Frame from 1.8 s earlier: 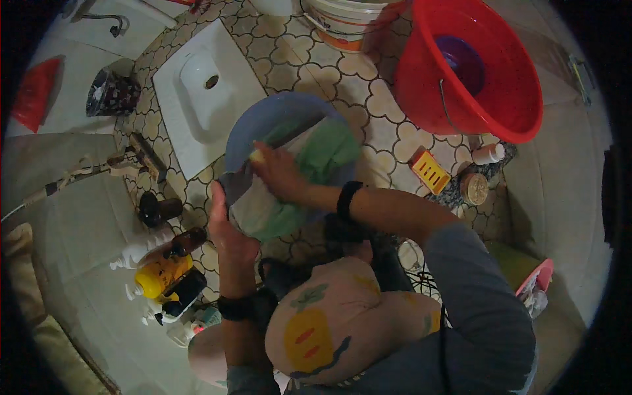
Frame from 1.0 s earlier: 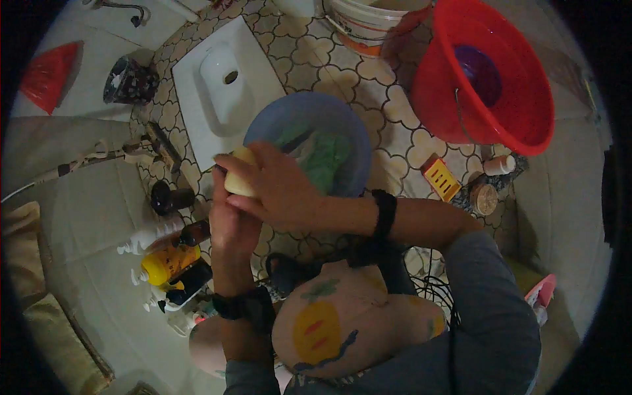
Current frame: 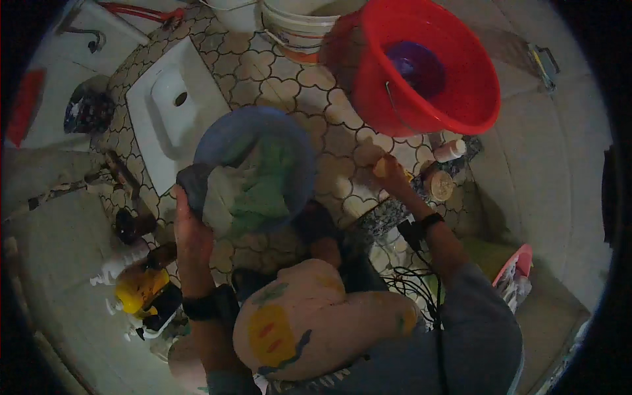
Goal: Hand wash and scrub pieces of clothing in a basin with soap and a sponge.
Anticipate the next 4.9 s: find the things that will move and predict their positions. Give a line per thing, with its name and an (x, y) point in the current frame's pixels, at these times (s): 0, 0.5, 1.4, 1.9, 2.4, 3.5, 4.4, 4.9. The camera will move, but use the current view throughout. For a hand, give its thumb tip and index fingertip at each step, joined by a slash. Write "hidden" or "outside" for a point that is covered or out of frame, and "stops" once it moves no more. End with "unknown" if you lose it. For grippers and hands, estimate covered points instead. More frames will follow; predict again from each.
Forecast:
green garment with gray and white trim: (247, 188) (220, 197) (206, 205) (230, 183) (220, 189) (218, 205) (237, 196) (227, 185)
left hand: (170, 191)/(194, 177) (171, 185)/(197, 174) (204, 174)/(225, 159) (210, 181)/(235, 167) (211, 183)/(229, 170) (180, 202)/(188, 176) (227, 201)/(213, 179) (186, 189)/(197, 175)
right hand: (368, 177)/(371, 154) (250, 194)/(231, 151) (198, 177)/(207, 167) (209, 198)/(220, 187) (209, 201)/(208, 190) (212, 204)/(196, 176) (235, 168)/(226, 153) (224, 153)/(227, 138)

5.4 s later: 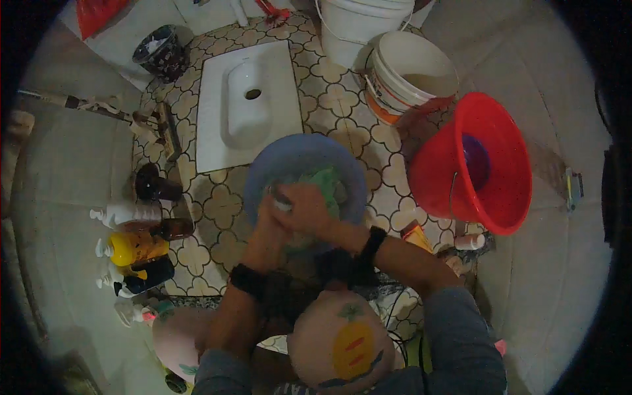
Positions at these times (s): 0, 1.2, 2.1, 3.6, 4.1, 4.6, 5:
green garment with gray and white trim: (314, 199) (316, 198) (297, 200) (293, 187) (292, 194) (297, 183) (302, 176)
left hand: (275, 187)/(297, 182) (271, 191)/(291, 186) (271, 176)/(266, 172) (226, 172)/(245, 164) (292, 196)/(277, 167) (269, 168)/(275, 149) (250, 152)/(256, 131)
right hand: (271, 194)/(278, 184) (272, 200)/(270, 194) (294, 175)/(286, 147) (362, 147)/(357, 155) (328, 163)/(320, 169) (340, 154)/(322, 143) (350, 168)/(339, 141)

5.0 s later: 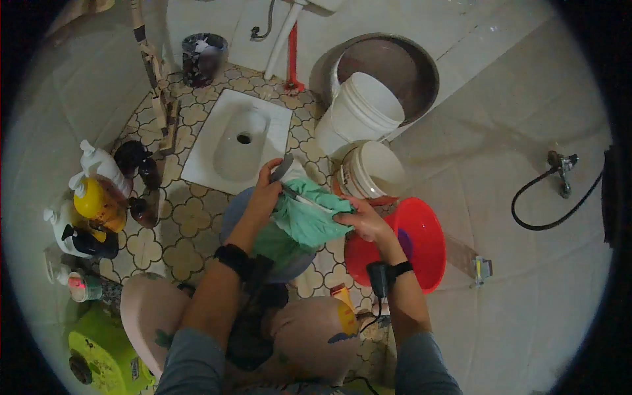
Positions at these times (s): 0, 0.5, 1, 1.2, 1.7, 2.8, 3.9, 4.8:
green garment with gray and white trim: (304, 212) (277, 218) (281, 239) (294, 223) (297, 234) (292, 239) (296, 234) (302, 243)
yellow bar of soap: (342, 297) (342, 297) (342, 297) (342, 297) (342, 297) (339, 299) (319, 224) (320, 257)
left hand: (280, 182)/(286, 171) (288, 216)/(283, 194) (271, 196)/(285, 201) (284, 194)/(297, 202) (291, 220)/(294, 220) (275, 247)/(280, 233) (293, 241)/(296, 222) (288, 223)/(287, 224)
right hand: (336, 217)/(332, 200) (290, 205)/(289, 191) (281, 197)/(284, 201) (314, 189)/(308, 199) (319, 251)/(320, 246) (334, 307)/(344, 291) (315, 225)/(325, 217) (313, 258)/(318, 253)

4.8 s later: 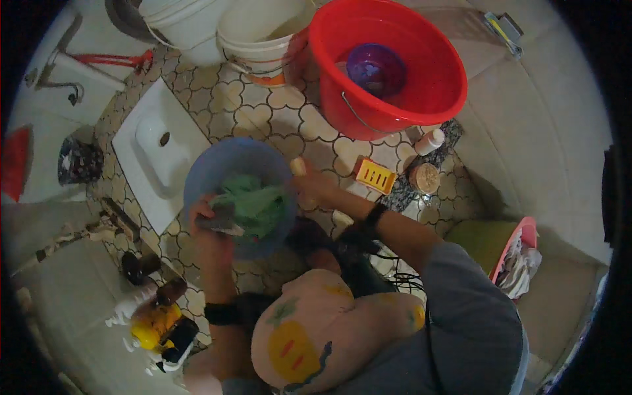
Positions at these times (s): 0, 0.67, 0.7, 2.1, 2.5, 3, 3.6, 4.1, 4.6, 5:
green garment with gray and white trim: (244, 207) (226, 207) (223, 207) (224, 213) (229, 192) (230, 207) (210, 200) (219, 220) (181, 212) (201, 218)
yellow bar of soap: (299, 170) (380, 178) stops
left hand: (209, 211)/(207, 215) (200, 215)/(201, 193) (197, 215)/(198, 193) (213, 196)/(224, 182) (194, 188)/(213, 177) (205, 187)/(227, 175) (177, 197)/(195, 185) (192, 192)/(202, 179) (150, 195)/(182, 181) (174, 203)/(200, 185)
right hand: (293, 180)/(298, 162) (281, 184)/(274, 150) (265, 183)/(256, 150) (196, 202)/(205, 200) (212, 141)/(215, 148) (208, 176)/(207, 166) (202, 171)/(188, 153) (192, 215)/(192, 202) (159, 188)/(154, 160) (193, 234)/(168, 223)

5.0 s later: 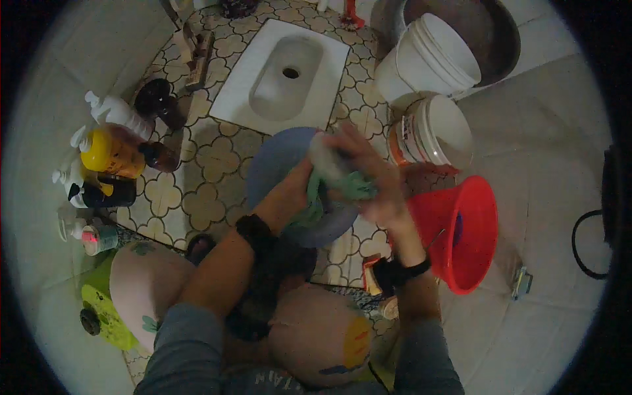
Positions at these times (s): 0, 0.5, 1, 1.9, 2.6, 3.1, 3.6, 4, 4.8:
green garment with gray and white trim: (331, 186) (342, 181) (329, 193) (363, 164) (347, 168) (374, 184) (342, 187) (301, 179) (338, 201)
left hand: (313, 143)/(338, 161) (333, 168)/(345, 181) (331, 161)/(347, 173) (314, 154)/(315, 154) (305, 154)/(308, 153) (308, 186)/(313, 161) (280, 178)/(294, 164) (281, 153)/(302, 142) (308, 158)/(319, 169)
right hand: (329, 192)/(331, 163) (351, 152)/(365, 138) (337, 174)/(349, 155) (398, 146)/(401, 128) (378, 135)/(377, 129) (433, 149)/(412, 137) (399, 183)/(388, 174) (307, 185)/(321, 148) (304, 162)/(307, 155)

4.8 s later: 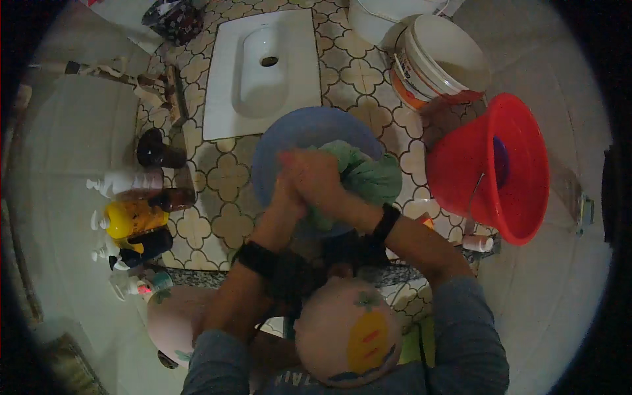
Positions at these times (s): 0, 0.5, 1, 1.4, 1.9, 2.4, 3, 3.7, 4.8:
green garment with gray and white trim: (351, 180) (338, 179) (332, 176) (332, 189) (293, 159) (286, 147) (318, 94) (331, 145) (328, 154)
left hand: (298, 148)/(318, 153) (312, 157)/(314, 163) (316, 149)/(317, 147) (326, 154)/(320, 151) (271, 143)/(275, 128) (225, 135)/(235, 124) (280, 133)/(320, 122) (287, 132)/(323, 127) (333, 149)/(329, 116)
right hand: (298, 153)/(299, 144) (358, 155)/(348, 148) (344, 141)/(341, 133) (325, 124)/(325, 130) (321, 189)/(318, 134) (348, 161)/(339, 147) (364, 31)/(346, 26) (389, 191)/(378, 187) (379, 135)/(373, 110)

